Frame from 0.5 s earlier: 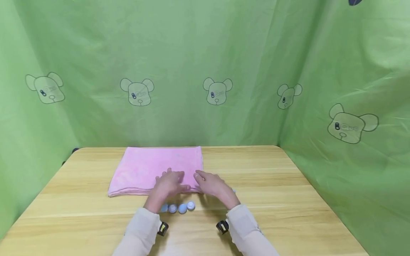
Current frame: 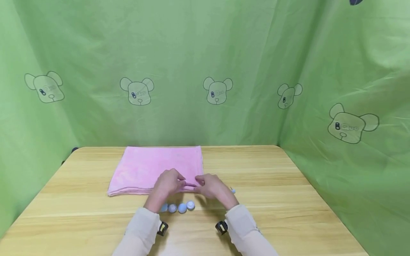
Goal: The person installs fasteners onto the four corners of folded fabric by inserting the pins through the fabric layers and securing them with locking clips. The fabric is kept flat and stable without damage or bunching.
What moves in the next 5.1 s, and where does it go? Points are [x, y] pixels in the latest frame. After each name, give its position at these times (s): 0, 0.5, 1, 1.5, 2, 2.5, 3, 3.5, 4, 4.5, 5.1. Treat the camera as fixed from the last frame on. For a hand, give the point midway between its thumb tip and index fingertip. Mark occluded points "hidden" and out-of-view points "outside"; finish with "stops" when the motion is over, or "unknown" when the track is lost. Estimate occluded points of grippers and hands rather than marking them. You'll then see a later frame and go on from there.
left hand: [196, 182] [194, 180] [196, 177] [203, 173] [203, 175] [201, 177] [200, 174] stops
right hand: [205, 181] [207, 181] [210, 176] [210, 174] [209, 174] [209, 174] [219, 168] [226, 178] [228, 185] [228, 182] [219, 179]

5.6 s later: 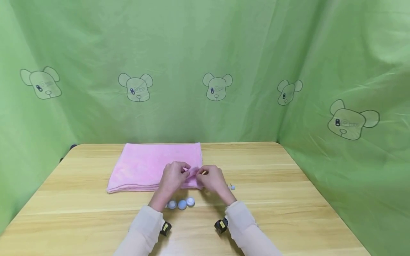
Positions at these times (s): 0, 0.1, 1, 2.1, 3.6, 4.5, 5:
left hand: [202, 170] [202, 170] [201, 172] [202, 173] [202, 176] [204, 194] [203, 199]

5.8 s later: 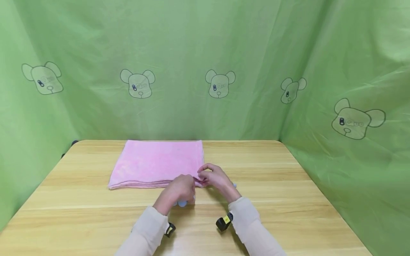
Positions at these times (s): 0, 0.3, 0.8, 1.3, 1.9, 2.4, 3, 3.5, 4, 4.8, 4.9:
round light blue locking clip: [190, 201] [194, 187] [192, 171] [191, 168] [193, 168] [194, 169] [196, 169] [198, 169] stops
left hand: [201, 198] [204, 191] [208, 173] [206, 168] [204, 164] [206, 166] [208, 168] [208, 168] [207, 169] [207, 172] [206, 174]

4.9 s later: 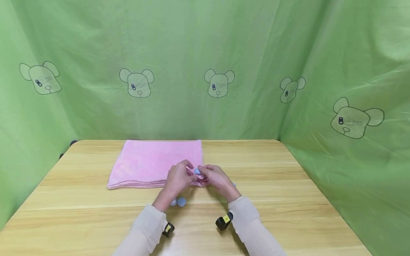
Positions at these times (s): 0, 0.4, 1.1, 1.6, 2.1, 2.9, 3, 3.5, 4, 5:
small blue-headed pin: hidden hidden [192, 163] [170, 149] stops
left hand: [205, 174] [207, 179] [197, 166] [183, 157] [198, 176] [195, 176] [195, 175] [194, 174] [196, 173] [201, 173]

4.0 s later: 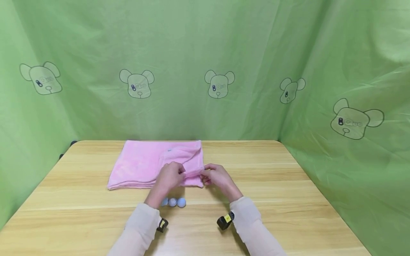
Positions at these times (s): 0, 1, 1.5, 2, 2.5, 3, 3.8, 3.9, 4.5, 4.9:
right hand: [210, 172] [214, 167] [231, 168] [241, 179] [243, 182] [244, 181] [232, 169] [227, 169] [210, 175] [208, 177]

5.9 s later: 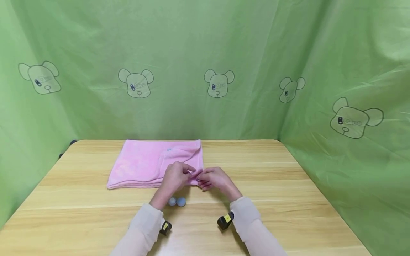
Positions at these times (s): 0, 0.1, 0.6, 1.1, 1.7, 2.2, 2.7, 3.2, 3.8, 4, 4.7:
round blue locking clip: [181, 202] [181, 202] [181, 202] [181, 202] [181, 202] [181, 202] [181, 202] [181, 202] [190, 178] [189, 173] [190, 171]
left hand: [203, 173] [203, 173] [203, 173] [203, 173] [203, 176] [200, 179] [193, 197] [192, 200] [201, 180] [201, 173] [202, 171]

